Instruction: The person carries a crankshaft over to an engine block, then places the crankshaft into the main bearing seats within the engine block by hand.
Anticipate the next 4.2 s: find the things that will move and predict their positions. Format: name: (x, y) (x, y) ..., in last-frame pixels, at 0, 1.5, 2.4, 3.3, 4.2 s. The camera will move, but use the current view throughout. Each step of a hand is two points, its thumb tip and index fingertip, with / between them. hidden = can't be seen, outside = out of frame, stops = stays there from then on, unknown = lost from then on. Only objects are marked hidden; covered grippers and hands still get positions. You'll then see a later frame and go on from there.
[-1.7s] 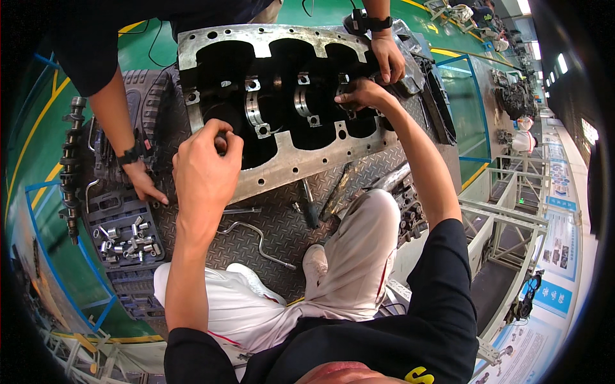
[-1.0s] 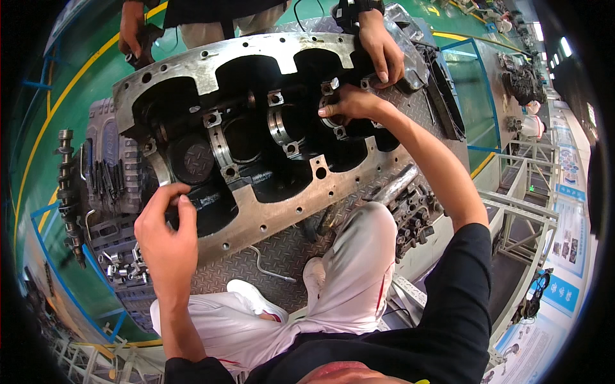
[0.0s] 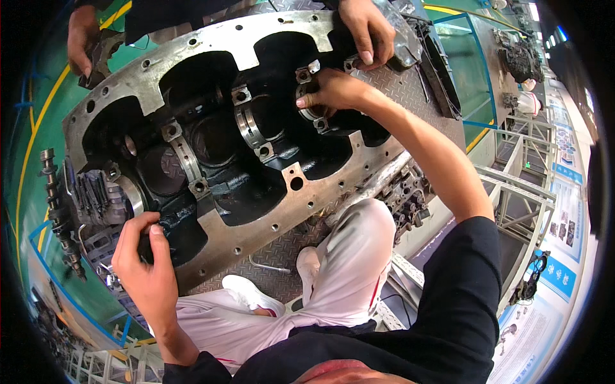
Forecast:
left hand: (153, 228)/(153, 220) (154, 220)/(157, 212) (166, 226)/(164, 217) (161, 202)/(161, 192) (154, 207)/(151, 198)
right hand: (294, 108)/(312, 97) (301, 105)/(324, 84) (307, 104)/(327, 92) (379, 85)/(372, 97) (333, 94)/(336, 89)

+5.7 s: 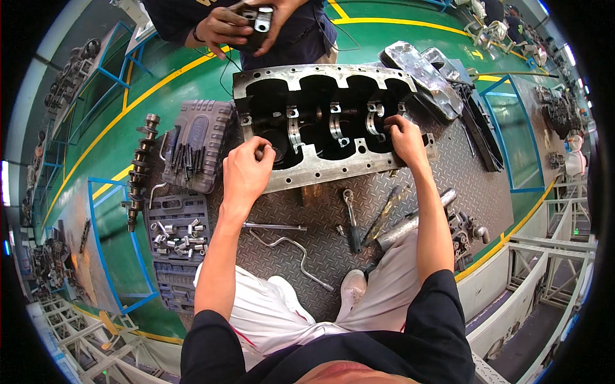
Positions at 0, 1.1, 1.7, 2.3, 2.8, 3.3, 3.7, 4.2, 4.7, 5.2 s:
left hand: (270, 147)/(266, 147) (267, 146)/(264, 146) (266, 145)/(264, 145) (279, 141)/(275, 138) stops
right hand: (393, 124)/(388, 120) (442, 114)/(442, 109) (438, 118)/(439, 116) (441, 116)/(441, 113) (435, 116)/(434, 115) (434, 117)/(434, 116) (432, 118)/(432, 117) stops

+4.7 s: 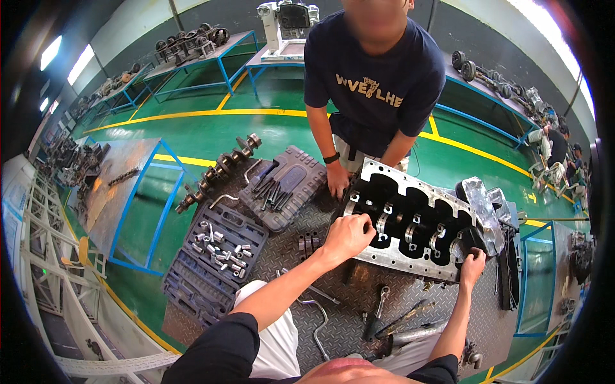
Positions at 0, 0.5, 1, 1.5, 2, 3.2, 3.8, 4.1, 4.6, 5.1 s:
dark metal bearing cap: (472, 240) (473, 240) (470, 242) (471, 241) (470, 243) (470, 241) (334, 281) (284, 239) hidden hidden
left hand: (371, 227)/(367, 225) (373, 226)/(368, 224) (373, 228)/(368, 227) (373, 228)/(368, 227) (373, 228)/(368, 229) (368, 223)/(364, 224) (236, 203)/(235, 199) (194, 262)/(186, 261) (201, 269)/(192, 267) (208, 267)/(197, 263)
right hand: (473, 256)/(474, 250) (475, 252)/(475, 249) (476, 252)/(477, 250) (476, 251)/(477, 249) (477, 251)/(477, 250) (474, 245)/(478, 235) (330, 278)/(325, 270) (279, 241)/(279, 243) (184, 209)/(187, 215) (191, 201)/(191, 206)

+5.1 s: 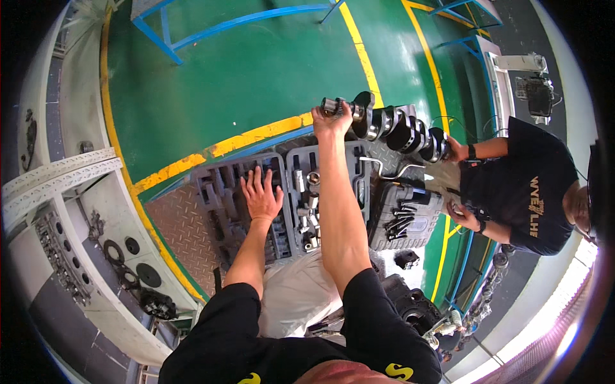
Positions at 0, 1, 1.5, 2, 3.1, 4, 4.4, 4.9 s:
steel crankshaft: (389, 126) (394, 137) (411, 160) (431, 206) (397, 259) (408, 322) (420, 324) (424, 313)
left hand: (277, 187)/(269, 170) (273, 189)/(269, 170) (273, 185)/(268, 168) (269, 172)/(264, 158) (390, 156)/(400, 142) (395, 293)/(369, 281) (391, 318)/(380, 315) (391, 320)/(380, 313)
right hand: (345, 101)/(335, 101) (351, 122)/(342, 124) (377, 175)/(366, 181) (401, 253)/(393, 258) (331, 300)/(329, 295) (341, 362)/(339, 353) (357, 363)/(357, 359) (354, 358)/(353, 350)

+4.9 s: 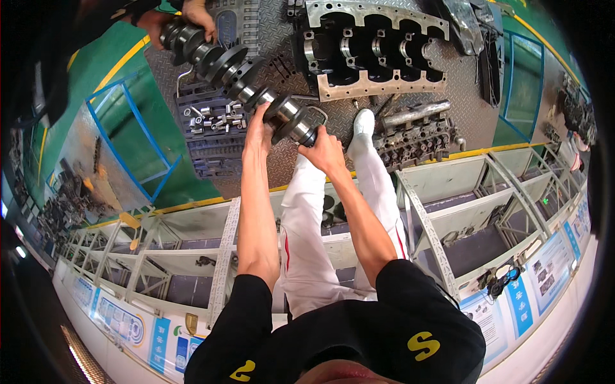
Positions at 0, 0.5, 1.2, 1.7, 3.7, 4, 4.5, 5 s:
steel crankshaft: (240, 82) (242, 88) (334, 87) (391, 79) (374, 60) (374, 62) (362, 57) (368, 56)
left hand: (265, 102)/(271, 100) (268, 120)/(272, 116) (379, 111)/(374, 109) (422, 97)/(415, 93) (337, 87)/(303, 92) (271, 77)/(267, 87) (257, 70)/(257, 76) (281, 41)/(280, 45)
right hand: (301, 149)/(319, 133) (301, 171)/(315, 158) (422, 162)/(422, 141) (466, 125)/(464, 109) (442, 70)/(439, 60) (443, 70)/(440, 60) (439, 68)/(434, 54) (449, 67)/(442, 56)

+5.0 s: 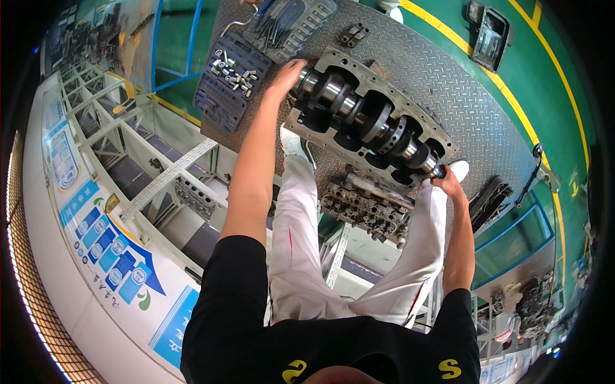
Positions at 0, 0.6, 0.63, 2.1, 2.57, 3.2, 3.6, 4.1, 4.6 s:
steel crankshaft: (365, 120) (368, 123) (369, 124) (365, 130) (362, 130) (356, 122) (364, 131) (360, 144) (362, 132)
left hand: (303, 60)/(305, 62) (297, 62)/(302, 63) (297, 61)/(302, 63) (265, 55)/(273, 57) (259, 53)/(266, 58) (263, 44)/(262, 56) (282, 49)/(280, 60) (270, 64)/(275, 71) (280, 50)/(283, 59)
right hand: (433, 180)/(439, 167) (445, 172)/(437, 174) (445, 172)/(437, 175) (443, 172)/(435, 173) (439, 170)/(433, 172) (438, 169)/(428, 168) (439, 172)/(429, 171) (433, 181)/(424, 185) (435, 167)/(426, 168)

